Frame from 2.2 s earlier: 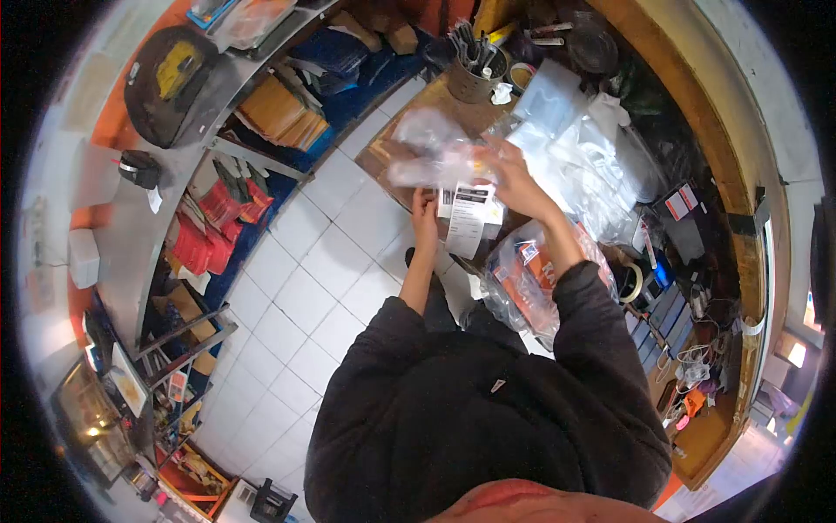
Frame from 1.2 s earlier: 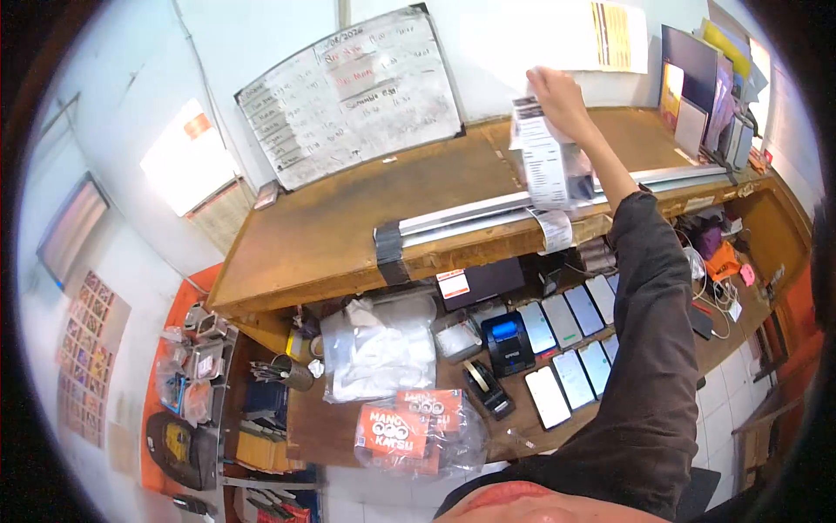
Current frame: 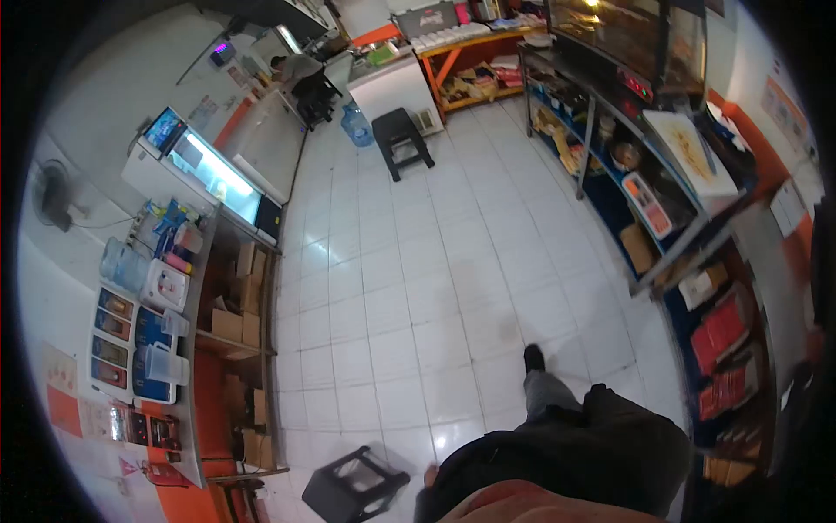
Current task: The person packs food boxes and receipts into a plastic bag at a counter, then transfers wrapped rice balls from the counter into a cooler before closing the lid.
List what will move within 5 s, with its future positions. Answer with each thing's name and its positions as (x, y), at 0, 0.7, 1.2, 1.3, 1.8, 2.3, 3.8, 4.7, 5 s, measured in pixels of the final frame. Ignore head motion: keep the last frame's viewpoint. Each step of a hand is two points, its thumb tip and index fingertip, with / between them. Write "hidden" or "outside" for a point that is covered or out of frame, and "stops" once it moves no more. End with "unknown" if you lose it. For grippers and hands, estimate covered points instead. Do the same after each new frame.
white wrapped rice ball: hidden hidden hidden hidden (485, 30) (485, 30) (437, 15) stops
white wrapped rice ball: hidden hidden hidden hidden (476, 31) (476, 31) (394, 6) (411, 34) (411, 34)
left hand: (452, 434)/(451, 440) (440, 264)/(440, 272) (458, 119)/(461, 119) (469, 127)/(471, 128) (423, 93)/(425, 93) (443, 32)/(445, 32) (391, 4)/(389, 7) (409, 36)/(414, 34) (410, 34)/(413, 33)
right hand: (567, 396)/(572, 395) (412, 152)/(414, 156) (589, 166)/(592, 170) (580, 159)/(583, 162) (466, 65)/(463, 64) (472, 32)/(474, 29) (434, 16)/(437, 17) (444, 5)/(446, 8) (463, 35)/(467, 31)

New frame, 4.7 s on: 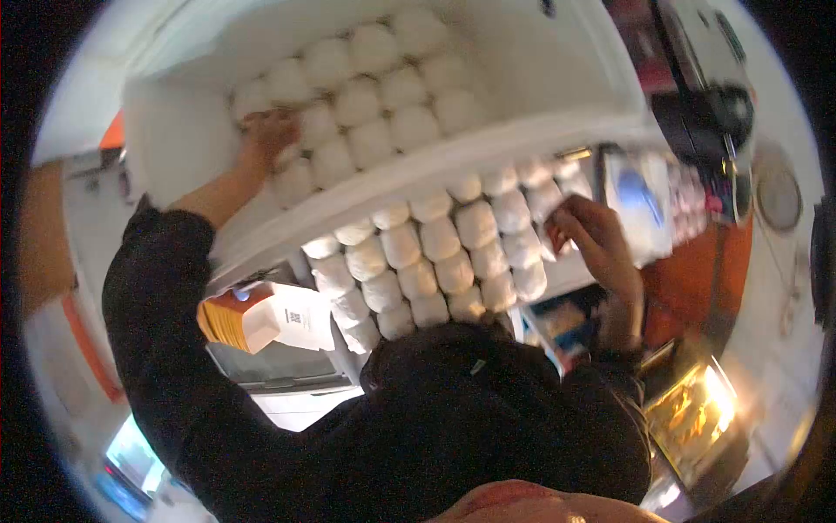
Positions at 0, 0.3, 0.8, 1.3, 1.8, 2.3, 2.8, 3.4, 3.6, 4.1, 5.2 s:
white wrapped rice ball: (529, 281) (527, 276) (630, 267) (320, 121) (308, 122) stops
white wrapped rice ball: (498, 292) (498, 292) (498, 292) (498, 292) (498, 292) (494, 285) (603, 159) (351, 98) stops
white wrapped rice ball: (465, 303) (465, 303) (465, 303) (465, 303) (465, 303) (463, 299) (494, 308) (185, 268) (367, 20) (408, 86) (399, 79)
left hand: (275, 163)/(293, 128) (276, 154)/(287, 124) (268, 57)/(262, 46) (149, 316)/(155, 304) (349, 298)/(312, 278) (470, 309)/(482, 299) (481, 324)/(500, 294) (205, 269)/(136, 187) (349, 78)/outside (396, 93)/(428, 53) (381, 332)/(338, 322)
right hand: (556, 218)/(552, 228) (514, 289)/(538, 266) (591, 281)/(602, 254) (306, 129)/(343, 103) (275, 106)/(295, 95) (479, 291)/(507, 268) (594, 148)/(586, 116) (397, 87)/(406, 71) outside (593, 268)/(588, 261) (439, 324)/(453, 284)

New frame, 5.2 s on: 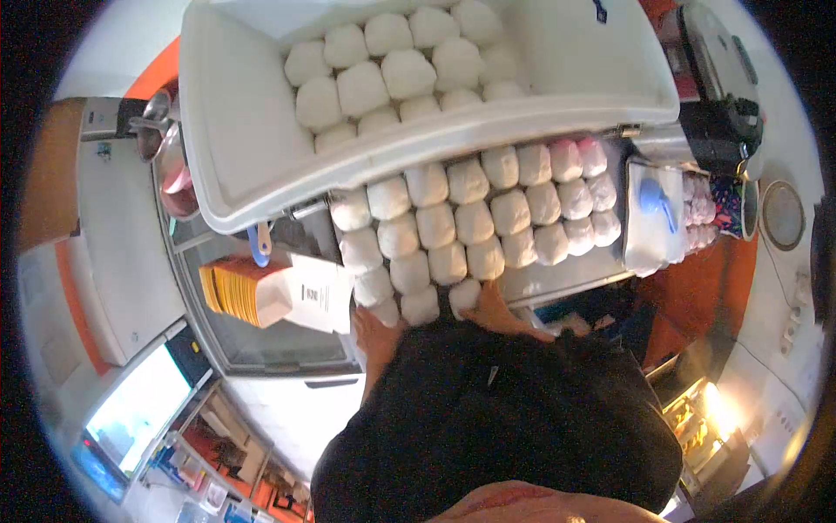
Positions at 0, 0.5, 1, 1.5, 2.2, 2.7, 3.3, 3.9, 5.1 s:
white wrapped rice ball: (465, 297) (658, 144) (498, 59) stops
white wrapped rice ball: (381, 312) (306, 339) (329, 93) (336, 136) (305, 134) (306, 151) (331, 139) stops
white wrapped rice ball: (419, 306) (419, 306) (419, 306) (419, 306) (419, 306) (419, 306) (419, 306) (418, 308) (425, 98)
left hand: (405, 315)/(359, 302) (322, 356)/(317, 310) (324, 109)/(309, 72) (327, 79)/(321, 74) (217, 88)/(232, 92) (213, 90)/(235, 96) (235, 231)/(227, 220) (432, 320)/(401, 304) (367, 294)/(350, 286)
right hand: (464, 311)/(481, 272) (641, 171)/(636, 119) (488, 60)/(510, 55) (453, 26)/(459, 16) (313, 152)/(300, 144) (320, 148)/(297, 122) (360, 95)/(348, 59) (424, 327)/(429, 297) (410, 111)/(416, 89)

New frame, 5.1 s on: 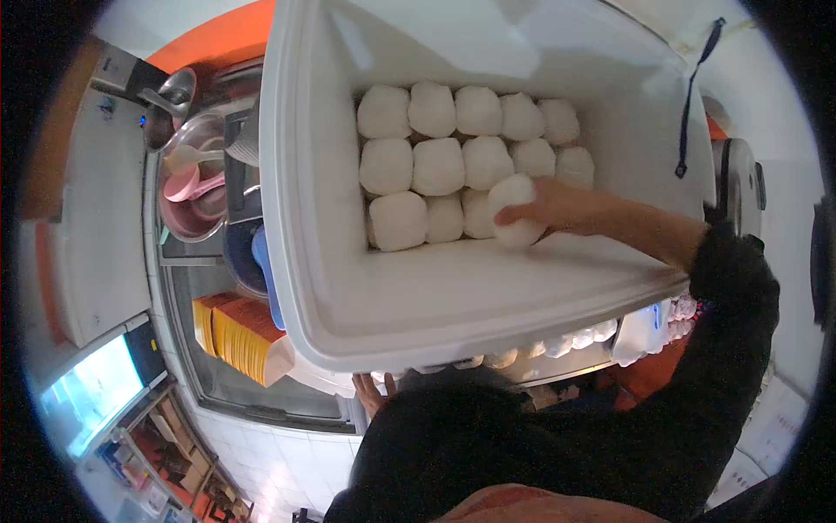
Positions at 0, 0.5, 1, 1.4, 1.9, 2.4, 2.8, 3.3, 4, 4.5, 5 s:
white wrapped rice ball: (515, 211) (449, 220) (455, 217) stops
white wrapped rice ball: hidden (387, 368) (332, 456) (540, 209) (499, 214) (506, 216) stops
white wrapped rice ball: (430, 358) (430, 358) (430, 358) (430, 358) (430, 358) (433, 351) (415, 381) (414, 368) (255, 409) (256, 406) (638, 164)
white wrapped rice ball: (467, 352) (467, 352) (467, 352) (467, 352) (467, 352) (467, 352) (461, 352) (656, 402) (553, 199) (543, 203) (631, 226)
left hand: (389, 374)/(374, 364) (396, 370)/(372, 358) (427, 459)/(249, 455) (346, 369)/(315, 362) (443, 366)/(417, 349) (446, 359)/(412, 338) (424, 385)/(396, 363) (422, 382)/(402, 350) (258, 409)/(246, 366) (257, 432)/(234, 357) (647, 229)/(609, 148)
right hand: (502, 225)/(501, 192) (465, 215)/(470, 199) (434, 477)/(382, 428) (535, 220)/(534, 195) (523, 237)/(494, 213) (504, 354)/(508, 337) (448, 366)/(469, 335) (562, 399)/(546, 363) (542, 232)/(546, 203) (526, 245)/(534, 222) (563, 179)/(566, 170)

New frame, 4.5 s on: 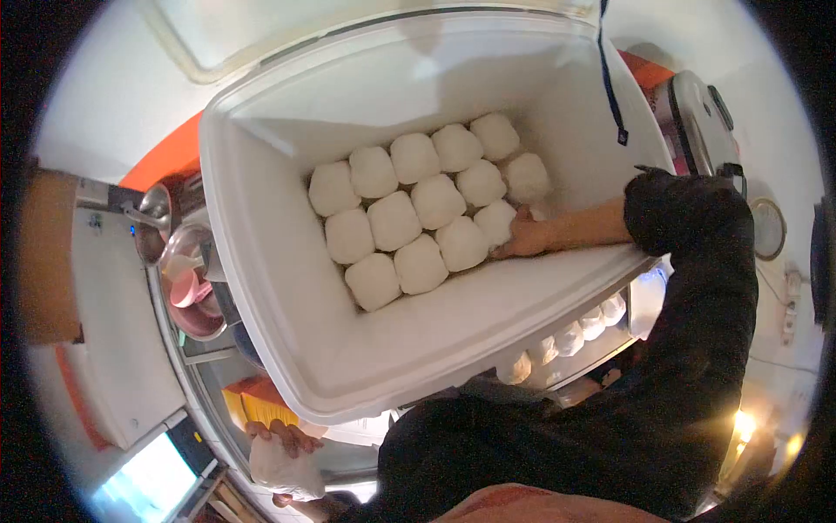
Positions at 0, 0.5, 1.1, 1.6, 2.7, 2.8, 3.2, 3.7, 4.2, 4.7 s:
white wrapped rice ball: (525, 177) (518, 176) (511, 175) (492, 181) (512, 172) (508, 173) (515, 175) stops
white wrapped rice ball: (285, 464) (561, 162) (551, 216) (547, 215) (555, 217) (554, 218) (537, 217) (537, 217) (536, 225) (545, 211)
white wrapped rice ball: (495, 224) (569, 223) hidden hidden hidden hidden (519, 223) (512, 229) stops
left hand: (289, 485)/(261, 429) (579, 224)/(526, 154) (553, 213)/(525, 175) (543, 234)/(549, 222) (533, 243)/(566, 218) (533, 242)/(566, 216) (516, 242)/(517, 198) (505, 217)/(509, 203) (518, 219)/(526, 187) (576, 240)/(569, 214)
right hand: (504, 262)/(507, 236) (518, 188)/(522, 176) (499, 167)/(506, 166) (486, 173)/(500, 166) (514, 185)/(517, 181) (518, 186)/(519, 183) (532, 218)/(530, 218) (525, 227)/(533, 219) (528, 239)/(524, 221) (694, 209)/(681, 186)

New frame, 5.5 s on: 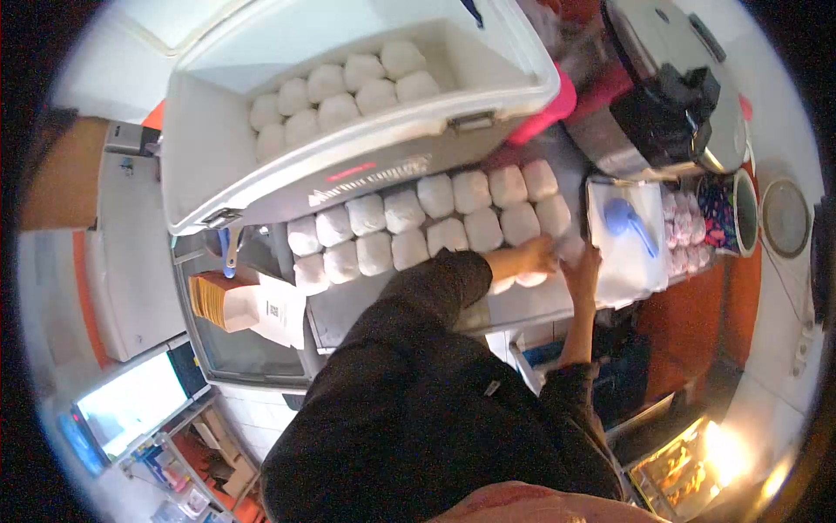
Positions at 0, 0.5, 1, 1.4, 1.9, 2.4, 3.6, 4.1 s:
white wrapped rice ball: (551, 258) (244, 171) (272, 113) (246, 103) stops
white wrapped rice ball: (572, 248) (656, 80) (306, 81) (287, 93) (287, 85) stops
white wrapped rice ball: (422, 287) (422, 287) (422, 287) (422, 287) (424, 283) (404, 310) (362, 55) (372, 61)
white wrapped rice ball: (530, 277) (530, 277) (530, 277) (530, 277) (505, 275) (561, 252) hidden hidden
white wrapped rice ball: (500, 284) (500, 284) (500, 284) (500, 284) (500, 284) (500, 284) (500, 284) (482, 288)
left hand: (555, 275)/(566, 269) (277, 195)/(285, 106) (272, 103)/(286, 100) (215, 88)/(226, 72) (422, 302)/(429, 269) (392, 319)/(399, 265) (338, 75)/(342, 35) (342, 78)/(362, 51)
right hand: (561, 260)/(584, 237) (639, 91)/(664, 74) (274, 82)/(292, 82) (270, 83)/(286, 79) (487, 267)/(501, 255) (553, 251)/(559, 224) (344, 159)/(361, 175) (449, 292)/(480, 267)

